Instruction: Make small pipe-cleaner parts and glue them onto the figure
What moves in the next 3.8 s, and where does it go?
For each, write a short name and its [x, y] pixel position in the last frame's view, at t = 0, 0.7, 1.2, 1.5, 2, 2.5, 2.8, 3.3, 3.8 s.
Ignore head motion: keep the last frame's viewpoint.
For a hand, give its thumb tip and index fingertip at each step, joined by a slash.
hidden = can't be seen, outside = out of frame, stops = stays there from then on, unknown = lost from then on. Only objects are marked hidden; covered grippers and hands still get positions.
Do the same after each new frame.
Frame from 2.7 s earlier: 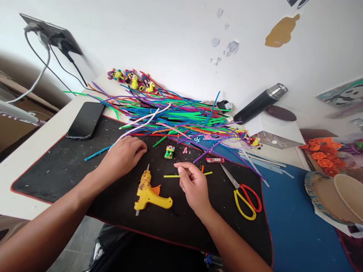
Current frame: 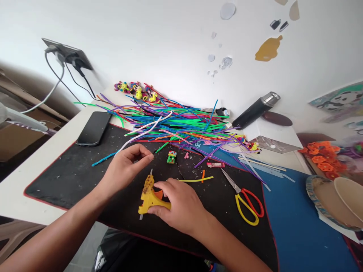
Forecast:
yellow hot glue gun: [149, 197] [151, 193] [175, 171] [179, 169] stops
small black pipe-cleaner piece: [155, 153] [144, 148] [147, 150] [151, 152] [154, 156] stops
left hand: [155, 156]/[149, 160] [145, 151]/[138, 156] [149, 154]/[142, 160] [152, 154]/[145, 163] [155, 158]/[149, 166] stops
right hand: [146, 212]/[153, 189] [152, 206]/[151, 194] [169, 175]/[167, 182] [173, 172]/[175, 188] [174, 171]/[177, 191] stops

